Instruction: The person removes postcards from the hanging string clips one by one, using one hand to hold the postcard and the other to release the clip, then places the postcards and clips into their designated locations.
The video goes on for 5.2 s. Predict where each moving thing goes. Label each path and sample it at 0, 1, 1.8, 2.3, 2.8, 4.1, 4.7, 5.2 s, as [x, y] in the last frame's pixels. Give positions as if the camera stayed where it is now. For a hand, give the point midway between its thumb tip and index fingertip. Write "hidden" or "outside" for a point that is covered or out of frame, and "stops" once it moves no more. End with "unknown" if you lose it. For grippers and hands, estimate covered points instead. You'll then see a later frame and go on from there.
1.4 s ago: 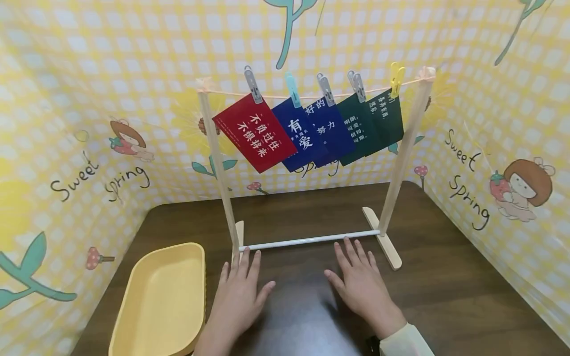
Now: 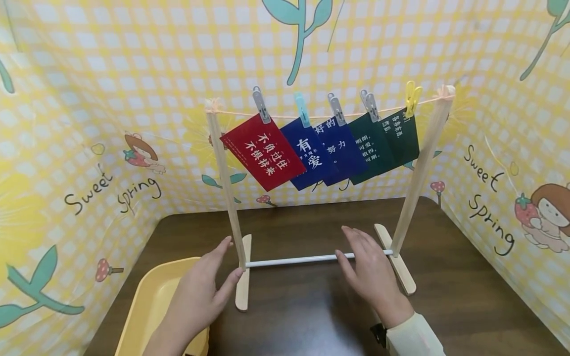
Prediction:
left hand: [229, 252] [225, 211] [233, 175] [237, 156] [237, 136] [247, 88] [252, 78] [254, 79]
right hand: [329, 239] [320, 217] [311, 209] [303, 205] [301, 196] [303, 174] [299, 171] [295, 166]

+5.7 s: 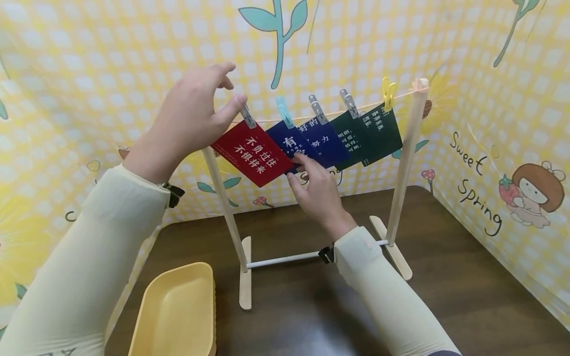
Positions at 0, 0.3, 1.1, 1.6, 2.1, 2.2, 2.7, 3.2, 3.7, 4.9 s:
left hand: [234, 83] [232, 85] [239, 100] [241, 99] [242, 101] [243, 102] [244, 102] [243, 102] [243, 101] [240, 97]
right hand: [282, 164] [280, 164] [278, 164] [273, 160] [266, 153] [265, 152] [266, 152] [263, 153] [264, 153] [267, 159]

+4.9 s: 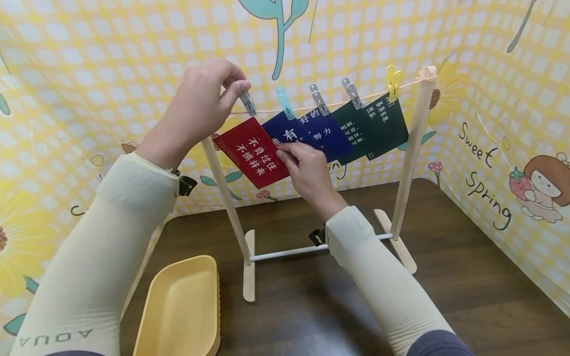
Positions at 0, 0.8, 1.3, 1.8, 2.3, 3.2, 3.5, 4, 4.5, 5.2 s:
red postcard: [253, 152] [255, 154] [258, 154] [265, 157] [272, 159] [283, 168] [286, 170] [294, 180] [299, 187] [308, 196]
gray clothespin: [247, 101] [243, 97] [239, 97] [237, 96] [235, 97] [223, 98] [221, 104] [210, 114] [200, 128] [188, 166]
left hand: [239, 87] [233, 83] [228, 84] [226, 84] [225, 88] [214, 98] [212, 105] [199, 116] [188, 134] [177, 170]
right hand: [267, 152] [269, 153] [272, 154] [278, 157] [284, 159] [295, 168] [298, 171] [305, 179] [309, 186] [317, 196]

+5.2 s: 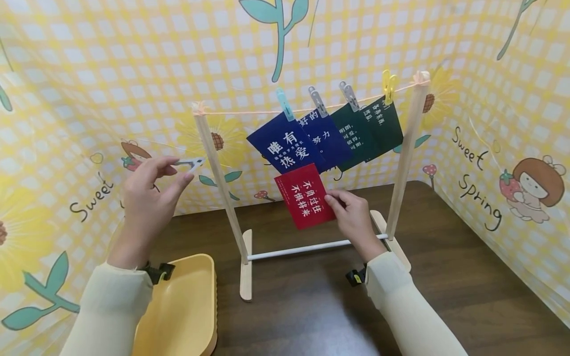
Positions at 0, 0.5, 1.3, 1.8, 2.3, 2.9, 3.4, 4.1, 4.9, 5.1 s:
red postcard: [305, 196] [311, 205] [324, 217] [331, 224] [340, 231] [347, 237] [353, 244] [358, 254] [362, 264] [364, 269]
gray clothespin: [189, 164] [176, 184] [171, 204] [163, 217] [164, 231] [163, 241] [166, 251] [169, 262] stops
left hand: [179, 168] [166, 188] [160, 209] [152, 222] [156, 235] [153, 245] [156, 254] [164, 261] stops
right hand: [315, 195] [319, 202] [332, 214] [338, 222] [347, 229] [355, 236] [361, 244] [365, 250] [366, 258] [368, 262]

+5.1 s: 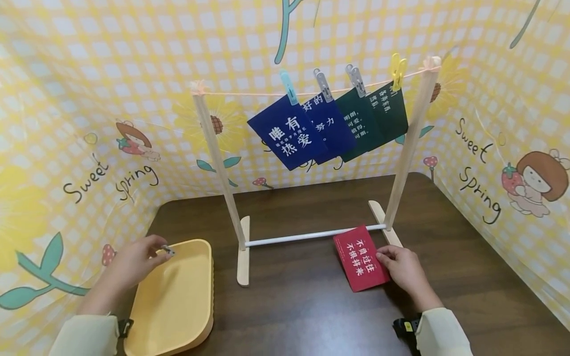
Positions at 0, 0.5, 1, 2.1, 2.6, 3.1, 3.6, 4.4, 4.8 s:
red postcard: [362, 259] [363, 262] [365, 265] [366, 270] stops
gray clothespin: [167, 249] [168, 254] [171, 259] [187, 266] stops
left hand: [163, 249] [165, 253] [167, 254] [168, 255] [162, 249] [150, 229] [142, 198] [150, 147] [159, 126]
right hand: [366, 252] [368, 258] [369, 260] [372, 265] [371, 253] [370, 237] [366, 222] [364, 198] [362, 189]

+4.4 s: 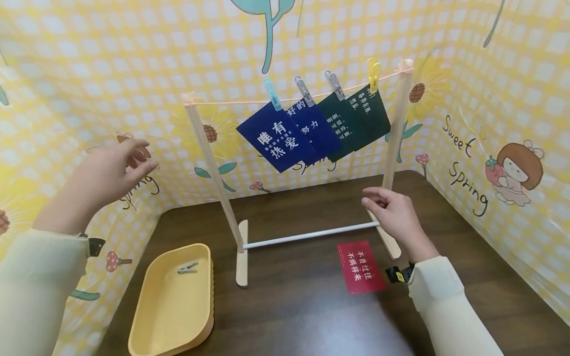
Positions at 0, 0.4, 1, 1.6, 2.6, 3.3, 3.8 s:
left hand: [147, 155] [154, 136] [167, 109] [200, 94] [244, 81] [259, 80] [268, 82]
right hand: [352, 196] [349, 187] [340, 177] [322, 163] [315, 151] [307, 147] [302, 143]

